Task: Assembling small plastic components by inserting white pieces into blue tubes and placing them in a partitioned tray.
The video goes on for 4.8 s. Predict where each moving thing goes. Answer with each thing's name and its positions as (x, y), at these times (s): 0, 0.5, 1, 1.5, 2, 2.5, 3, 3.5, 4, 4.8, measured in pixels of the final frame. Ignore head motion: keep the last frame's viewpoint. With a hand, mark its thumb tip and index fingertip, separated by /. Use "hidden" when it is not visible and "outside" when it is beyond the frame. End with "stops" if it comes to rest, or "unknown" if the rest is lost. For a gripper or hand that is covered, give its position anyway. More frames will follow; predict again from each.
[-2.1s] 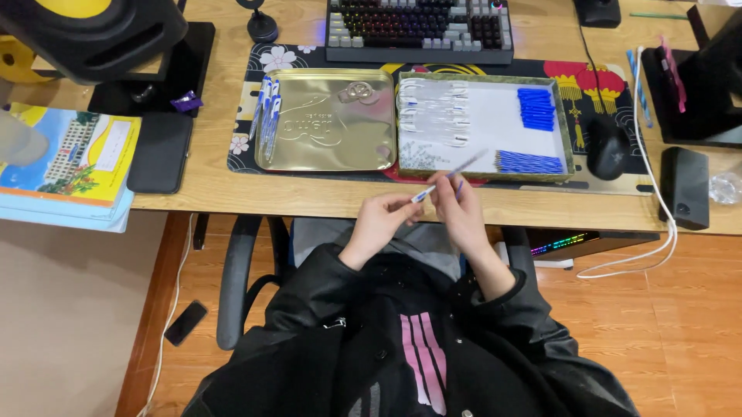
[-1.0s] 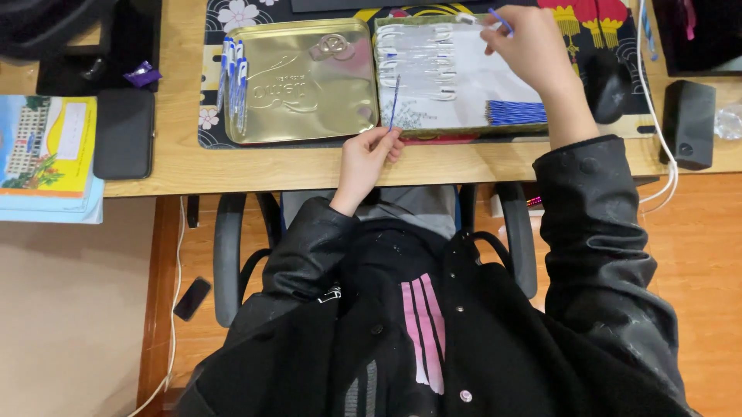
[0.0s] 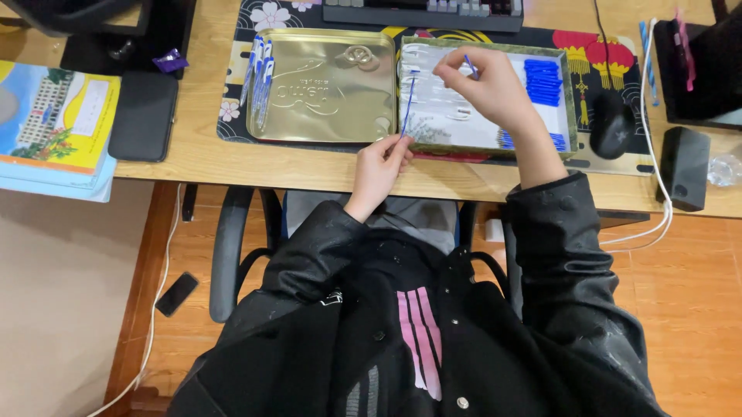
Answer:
thin blue ink refill: (408, 110) (406, 118) (399, 115) (548, 116) (533, 131) hidden hidden hidden hidden hidden
blue striped ink refill: (471, 66) (454, 114) (510, 85) (565, 103) (547, 123) (557, 119) (524, 112) (461, 157) (449, 165) (447, 167)
clear pen with white clip: hidden hidden hidden hidden hidden hidden (263, 73) (414, 161) (422, 177) (417, 175)
left hand: (406, 140)/(414, 142) (407, 138)/(415, 142) (407, 140)/(416, 135) (406, 135)/(418, 149) (408, 136)/(420, 150) (335, 91)/(339, 91) (272, 95)/(271, 90) (398, 180)/(412, 157) (417, 187)/(418, 179) (420, 195)/(418, 171)
right hand: (439, 67)/(442, 80) (444, 130)/(448, 129) (469, 88)/(462, 88) (545, 118)/(549, 120) (537, 142)/(535, 143) (542, 136)/(539, 137) (513, 120)/(503, 121) (447, 163)/(434, 135) (435, 175)/(431, 144) (446, 160)/(428, 179)

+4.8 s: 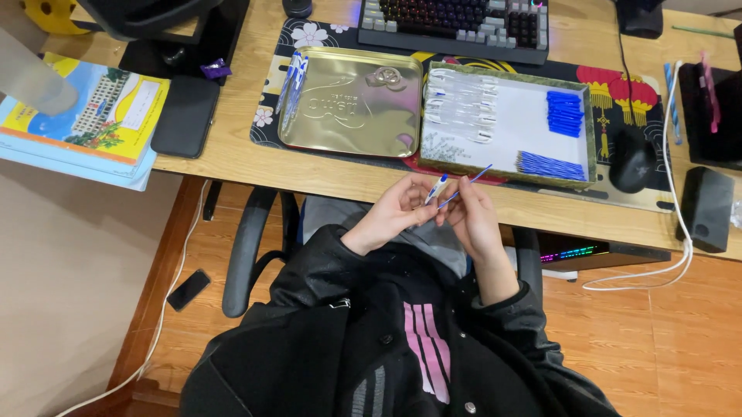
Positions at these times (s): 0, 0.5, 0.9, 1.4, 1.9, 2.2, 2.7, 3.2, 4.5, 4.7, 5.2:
blue striped ink refill: (465, 185) (469, 190) (484, 176) (464, 195) (464, 195) (460, 200) (462, 198) (475, 191) (538, 193) (605, 146) (609, 84)
clear pen with white clip: (436, 190) (426, 180) (423, 187) (427, 191) (425, 188) (422, 184) (427, 192) (428, 196) (445, 213) (416, 179) (415, 170)
blue pen plunger: hidden hidden hidden hidden hidden hidden hidden hidden (494, 191) (573, 137) (578, 92)
left hand: (438, 209)/(437, 187) (428, 194)/(424, 175) (418, 182)/(428, 173) (429, 188)/(428, 175) (424, 185)/(423, 174) (421, 183)/(419, 173) (429, 197)/(426, 181) (433, 201)/(429, 186) (444, 222)/(449, 214) (416, 189)/(418, 179) (414, 180)/(416, 176)
right hand: (464, 178)/(446, 196) (458, 185)/(440, 189) (478, 177)/(518, 147) (459, 191)/(450, 184) (453, 189)/(446, 183) (449, 192)/(444, 189) (452, 194)/(445, 191) (482, 183)/(462, 186) (513, 175)/(497, 173) (570, 138)/(571, 133) (591, 95)/(587, 96)

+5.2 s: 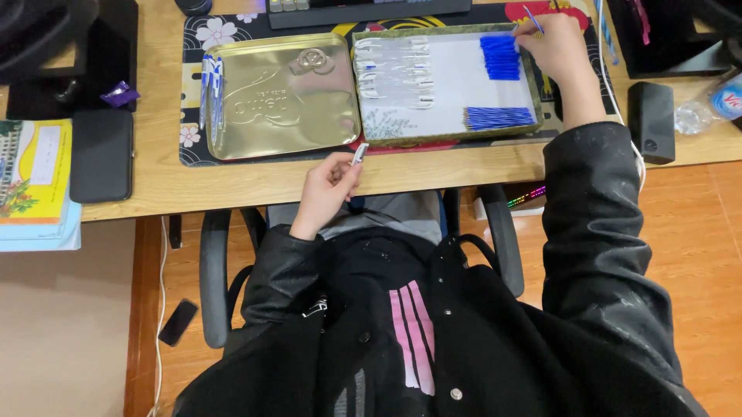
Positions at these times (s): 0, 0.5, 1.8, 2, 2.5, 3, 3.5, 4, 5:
blue striped ink refill: (533, 21) (522, 17) (429, 162) (401, 160) (455, 74) (500, 41) (410, 65) (393, 70) (430, 55)
clear pen with white clip: (357, 158) (357, 156) (388, 154) (370, 153) (409, 62) (473, 60) (395, 70) (386, 70) hidden
thin blue ink refill: hidden hidden hidden hidden (362, 142) (342, 132) stops
left hand: (358, 169)/(361, 164) (359, 167)/(361, 162) (355, 160)/(360, 149) (356, 161)/(360, 148) (359, 165)/(359, 156) (342, 156)/(342, 146) stops
right hand: (519, 36)/(515, 37) (511, 31)/(514, 24) (388, 157)/(387, 144) (371, 151)/(369, 146) (394, 73)/(392, 67) (483, 33)/(477, 48) (408, 71)/(409, 66) (398, 76)/(400, 68) (389, 85)/(385, 89)

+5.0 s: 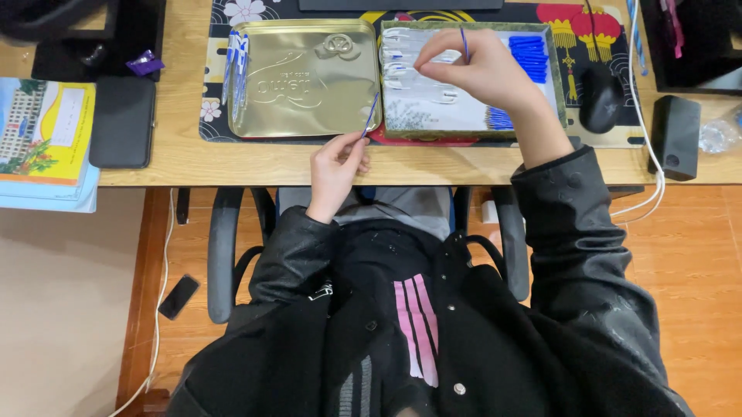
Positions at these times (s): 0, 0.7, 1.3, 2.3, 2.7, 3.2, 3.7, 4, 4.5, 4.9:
blue striped ink refill: (465, 45) (439, 91) (442, 91) (527, 106) (532, 108) (523, 97) (522, 88) (531, 96) (536, 110) (537, 113)
thin blue ink refill: (370, 117) (373, 114) (378, 126) (508, 112) (510, 112) hidden hidden hidden hidden hidden
left hand: (364, 145)/(367, 136) (365, 144)/(368, 134) (372, 149)/(375, 138) (373, 151)/(381, 144) (373, 150)/(382, 145) (374, 150)/(382, 145) (345, 120)/(352, 114) (247, 82)/(243, 81) (247, 84)/(236, 63) (246, 84)/(241, 71)
right hand: (419, 73)/(415, 76) (426, 118)/(423, 111) (420, 107)/(413, 104) (515, 116)/(513, 111) (520, 118)/(521, 115) (508, 100)/(514, 94) (508, 90)/(516, 100) (517, 93)/(517, 106) (520, 103)/(510, 111) (521, 106)/(511, 115)

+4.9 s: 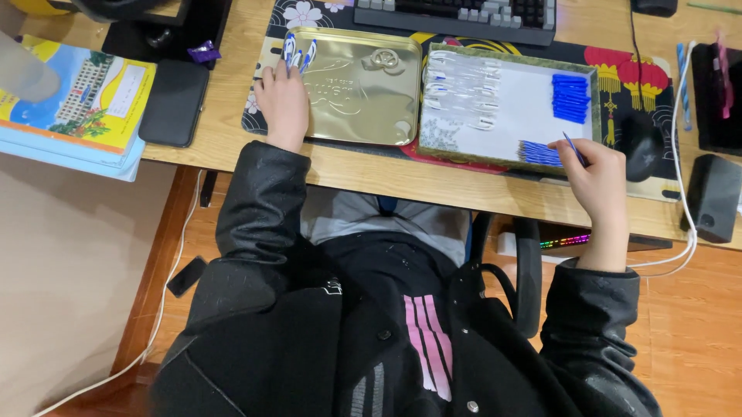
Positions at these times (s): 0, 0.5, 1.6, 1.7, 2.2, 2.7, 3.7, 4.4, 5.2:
gold tin lid: (348, 86) (348, 86) (348, 86) (348, 86) (348, 86) (350, 94) (349, 109) stops
shallow box tray of pen parts: (508, 108) (508, 108) (508, 108) (508, 108) (508, 108) (515, 117) (519, 125) stops
blue striped ink refill: (576, 151) (572, 153) (592, 148) (559, 166) (503, 162) (503, 172) (511, 182) (512, 181) (475, 196)
clear pen with white clip: (306, 60) (308, 56) (367, 96) (376, 121) (390, 136) (385, 148) (387, 162) (387, 162) (427, 159)
left hand: (294, 83)/(292, 70) (300, 79)/(298, 68) (363, 107)/(361, 97) (367, 129)/(367, 118) (377, 143)/(377, 137) (374, 156)/(374, 149) (376, 170)/(376, 164) (377, 169)/(376, 163) (419, 173)/(423, 161)
right hand: (561, 141)/(548, 149) (558, 144)/(547, 153) (586, 137)/(553, 143) (556, 146)/(530, 149) (487, 162)/(497, 155) (491, 172)/(499, 165) (498, 183)/(502, 176) (497, 182)/(503, 175) (455, 182)/(443, 180)

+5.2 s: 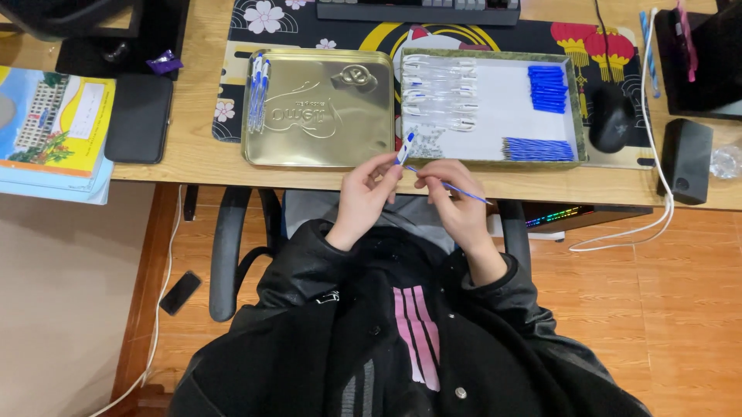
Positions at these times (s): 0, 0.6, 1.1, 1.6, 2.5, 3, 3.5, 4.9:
blue striped ink refill: (452, 186) (553, 382) (547, 366) (489, 275) (448, 213) (456, 199) (475, 181) (495, 189)
clear pen with white clip: (402, 153) (416, 171) (412, 170) (403, 165) (396, 172) (409, 181) (408, 186) (401, 191)
left hand: (396, 168)/(399, 155) (415, 182)/(415, 169) (411, 180)/(411, 167) (404, 177)/(404, 160) (404, 182)/(398, 168) (416, 193)/(408, 172) (417, 197)/(407, 178) (418, 198)/(422, 183)
right hand: (431, 174)/(420, 173) (544, 406)/(515, 408) (550, 402)/outside (476, 281)/(429, 261) (424, 195)/(413, 182) (426, 192)/(424, 187) (459, 175)/(437, 168) (458, 179)/(454, 174)

